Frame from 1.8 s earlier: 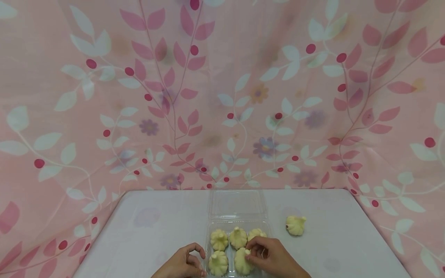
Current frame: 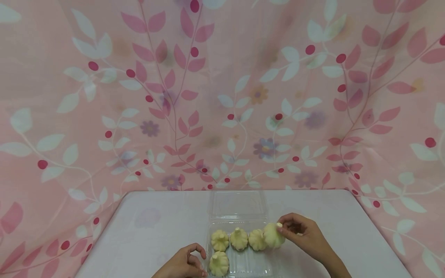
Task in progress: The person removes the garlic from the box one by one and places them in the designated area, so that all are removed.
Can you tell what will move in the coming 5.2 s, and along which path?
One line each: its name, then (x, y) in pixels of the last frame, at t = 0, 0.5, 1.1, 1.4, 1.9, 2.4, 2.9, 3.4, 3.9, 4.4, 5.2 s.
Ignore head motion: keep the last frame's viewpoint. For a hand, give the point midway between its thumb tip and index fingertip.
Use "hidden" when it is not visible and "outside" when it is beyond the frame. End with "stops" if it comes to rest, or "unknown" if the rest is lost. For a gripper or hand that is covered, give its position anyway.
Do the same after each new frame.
garlic bulb: (274, 236) (285, 227) (297, 219) (303, 215) (310, 212) (315, 212) (316, 214) (316, 218) (315, 222) stops
right hand: (279, 229) (292, 222) (305, 214) (312, 211) (319, 207) (325, 207) (327, 208) (326, 212) (323, 214) (320, 217) (321, 218)

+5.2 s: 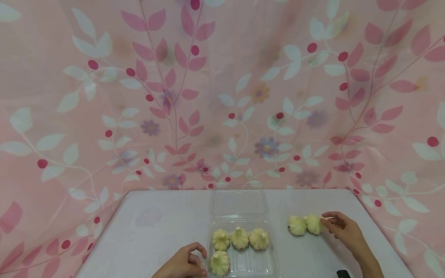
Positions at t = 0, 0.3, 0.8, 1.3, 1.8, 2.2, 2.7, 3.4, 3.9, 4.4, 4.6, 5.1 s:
right hand: (322, 218) (323, 216) (320, 214) (309, 218) (299, 221) (291, 224) (283, 225) (268, 231) (256, 235) (248, 239) (246, 240) (239, 244)

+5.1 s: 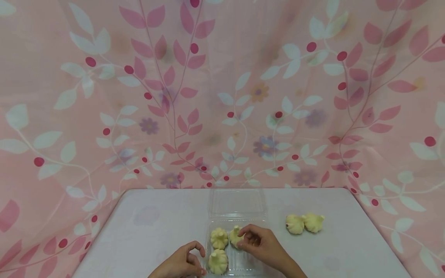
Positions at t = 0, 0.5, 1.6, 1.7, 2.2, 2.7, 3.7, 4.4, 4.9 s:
garlic bulb: (218, 262) (218, 262) (218, 262) (218, 262) (218, 263) (218, 263) (224, 255) (233, 249) (243, 241)
right hand: (238, 242) (229, 249) (215, 259) (214, 259) (212, 260) (212, 259) (223, 249) (234, 243) (246, 235)

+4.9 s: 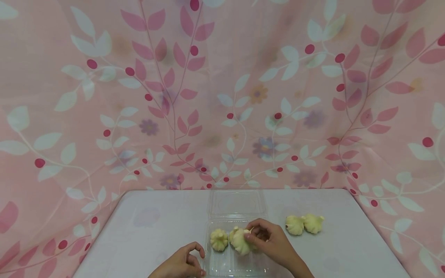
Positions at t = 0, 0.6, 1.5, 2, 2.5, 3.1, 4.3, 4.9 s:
garlic bulb: (243, 242) (255, 235) (277, 222) (288, 217) (300, 213) (312, 210) (333, 209) (335, 214)
right hand: (245, 235) (258, 229) (283, 216) (294, 212) (308, 207) (321, 204) (344, 205) (344, 209)

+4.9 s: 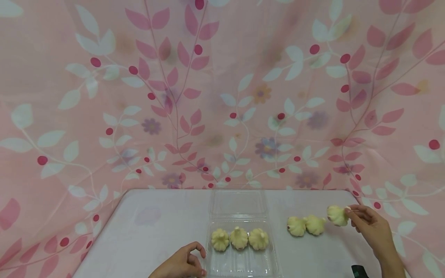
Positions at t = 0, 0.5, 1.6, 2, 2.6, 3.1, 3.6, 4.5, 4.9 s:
garlic bulb: (338, 215) (337, 220) (333, 225) stops
right hand: (347, 211) (345, 214) (339, 219) (338, 219) (337, 219) (334, 217) (330, 215) (316, 215) (307, 216)

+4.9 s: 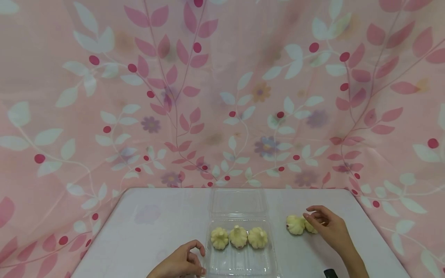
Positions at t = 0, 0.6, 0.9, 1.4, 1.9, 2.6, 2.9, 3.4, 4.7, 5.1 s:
right hand: (306, 215) (297, 216) (294, 217) (288, 218) (282, 221) (275, 226) (271, 228) (266, 232) (260, 239) (258, 238)

